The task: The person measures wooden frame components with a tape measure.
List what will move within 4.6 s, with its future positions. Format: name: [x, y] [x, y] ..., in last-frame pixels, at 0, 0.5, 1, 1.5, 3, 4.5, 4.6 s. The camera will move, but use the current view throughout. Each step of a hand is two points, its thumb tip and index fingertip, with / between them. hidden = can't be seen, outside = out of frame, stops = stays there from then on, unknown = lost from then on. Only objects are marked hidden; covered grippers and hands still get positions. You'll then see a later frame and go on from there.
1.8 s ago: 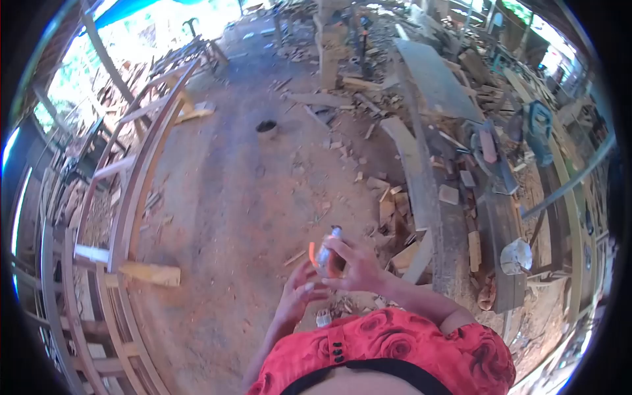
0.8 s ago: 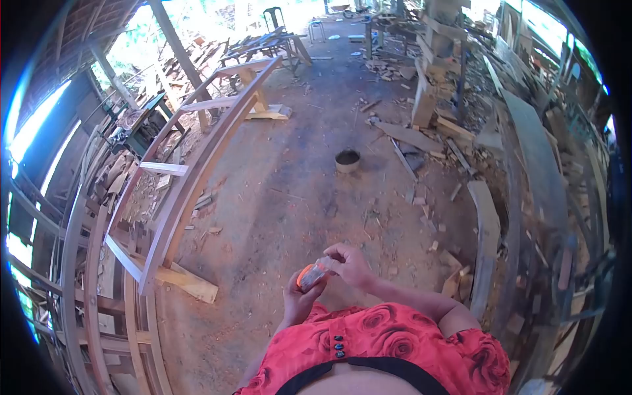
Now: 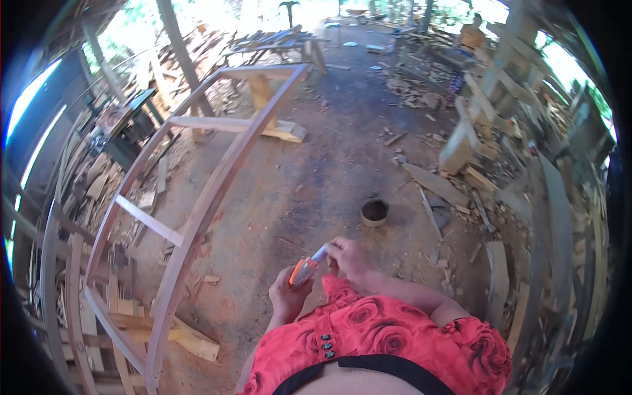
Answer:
orange and silver tape measure: [303, 272] [265, 159] [238, 126] [245, 107] [224, 151] [217, 176] [217, 163]
left hand: [311, 280]/[300, 268] [275, 160]/[265, 156] [244, 137]/[236, 134] [249, 128]/[241, 128] [228, 158]/[217, 162] [223, 174]/[215, 177] [223, 172]/[216, 175]
right hand: [326, 246]/[324, 250] [326, 94]/[326, 98] [307, 57]/[308, 59] [304, 54]/[304, 55] [304, 67]/[308, 69] unknown

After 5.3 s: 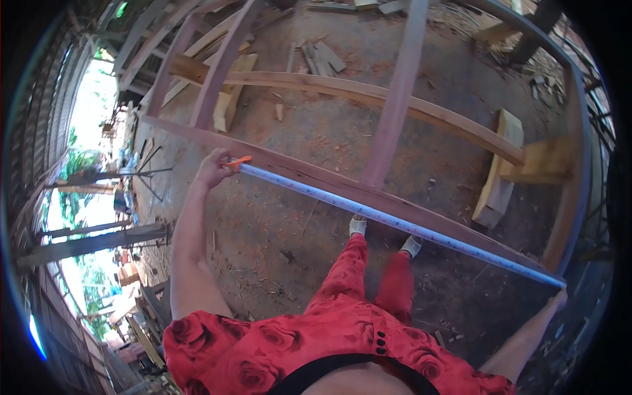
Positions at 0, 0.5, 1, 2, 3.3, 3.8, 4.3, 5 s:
orange and silver tape measure: [232, 164] [278, 171] [231, 164] [234, 220] [204, 235] [189, 216] [299, 167] [338, 145]
left hand: [234, 170]/[229, 155] [233, 169]/[233, 154] [233, 168]/[228, 156] [242, 230]/[239, 216] [192, 236]/[203, 225] [178, 218]/[196, 211] [291, 159]/[307, 150] [330, 133]/[341, 122]
right hand: [565, 283]/[561, 284] [567, 283]/[566, 286] [567, 285]/[564, 289] [295, 218]/[300, 219] [204, 215]/[211, 217] [194, 201]/[199, 199] [318, 122]/[323, 128] outside

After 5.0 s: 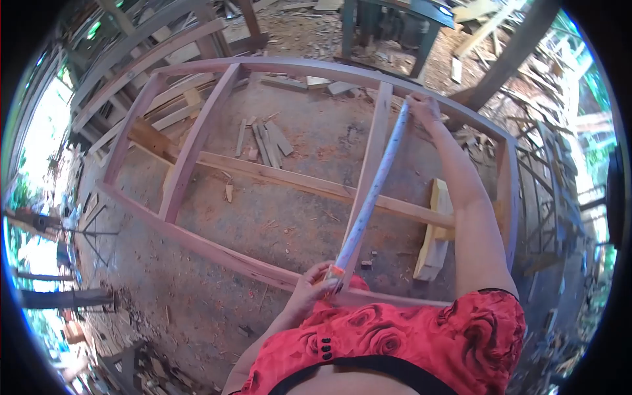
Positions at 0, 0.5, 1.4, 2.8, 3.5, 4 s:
orange and silver tape measure: [333, 279] [319, 278] [323, 311] [337, 269] [333, 278] [332, 278]
left hand: [333, 279]/[334, 263] [318, 287]/[316, 277] [327, 316]/[324, 307] [335, 297]/[328, 293] stops
right hand: [407, 101]/[409, 102] [392, 76]/[393, 76] [379, 88]/[376, 79] [388, 75]/[390, 75] stops

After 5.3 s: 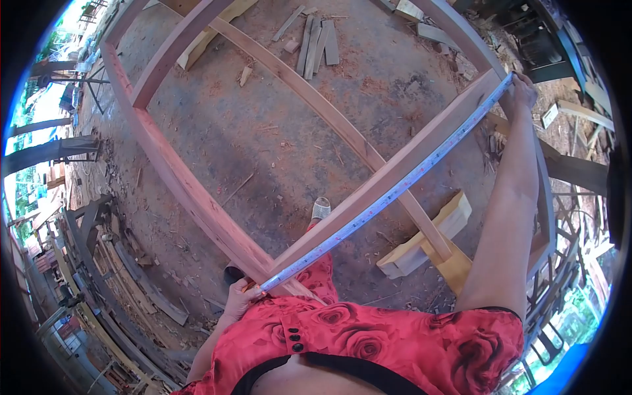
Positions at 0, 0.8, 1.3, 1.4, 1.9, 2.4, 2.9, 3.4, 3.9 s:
orange and silver tape measure: [254, 293] [186, 295] [174, 312] [179, 317] [238, 367] outside outside outside outside
left hand: [259, 290]/[261, 279] [188, 290]/[197, 278] [172, 312]/[182, 302] [180, 321]/[189, 312] [240, 367]/[247, 360] outside outside outside outside
right hand: [514, 74]/[513, 71] [252, 215]/[251, 207] [180, 313]/[184, 311] [185, 321]/[193, 318] [245, 374]/[251, 369] outside outside outside outside

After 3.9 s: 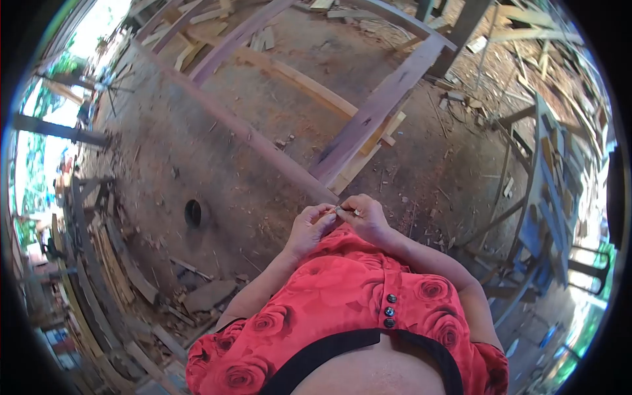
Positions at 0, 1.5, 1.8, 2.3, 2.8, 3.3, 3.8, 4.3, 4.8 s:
orange and silver tape measure: [330, 214] [304, 165] [310, 157] [297, 193] [296, 200] [300, 183] [306, 170] [303, 179] [300, 188]
left hand: [332, 215]/[334, 209] [295, 190]/[290, 192] [298, 185]/[292, 188] stops
right hand: [340, 211]/[345, 210] [439, 31]/[442, 34] [441, 33]/[442, 35] [441, 47]/[439, 38] [438, 34]/[438, 36] stops

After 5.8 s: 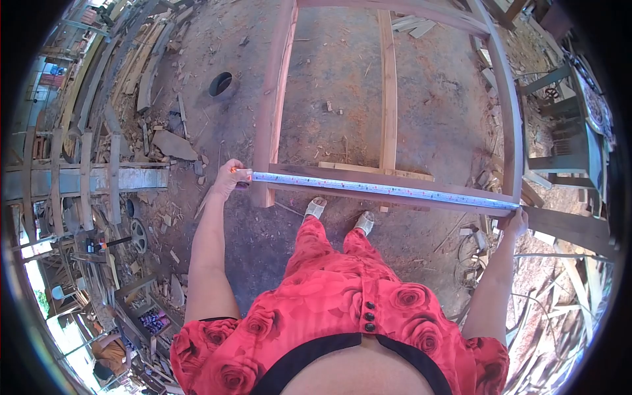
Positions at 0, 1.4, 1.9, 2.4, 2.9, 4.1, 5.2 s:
orange and silver tape measure: [242, 176] [224, 183] [203, 193] [198, 207] [208, 236] [161, 250] [164, 242]
left hand: [249, 171]/[244, 169] [229, 178]/[227, 177] [200, 188]/[200, 188] [197, 200]/[197, 200] [207, 235]/[207, 235] [158, 252]/[166, 246] [163, 246]/[170, 239]
right hand: [520, 205]/[518, 206] [450, 174]/[449, 179] [258, 172]/[263, 170] [205, 204]/[213, 201] [214, 239]/[225, 234] [159, 246]/[165, 245] [162, 239]/[167, 237]

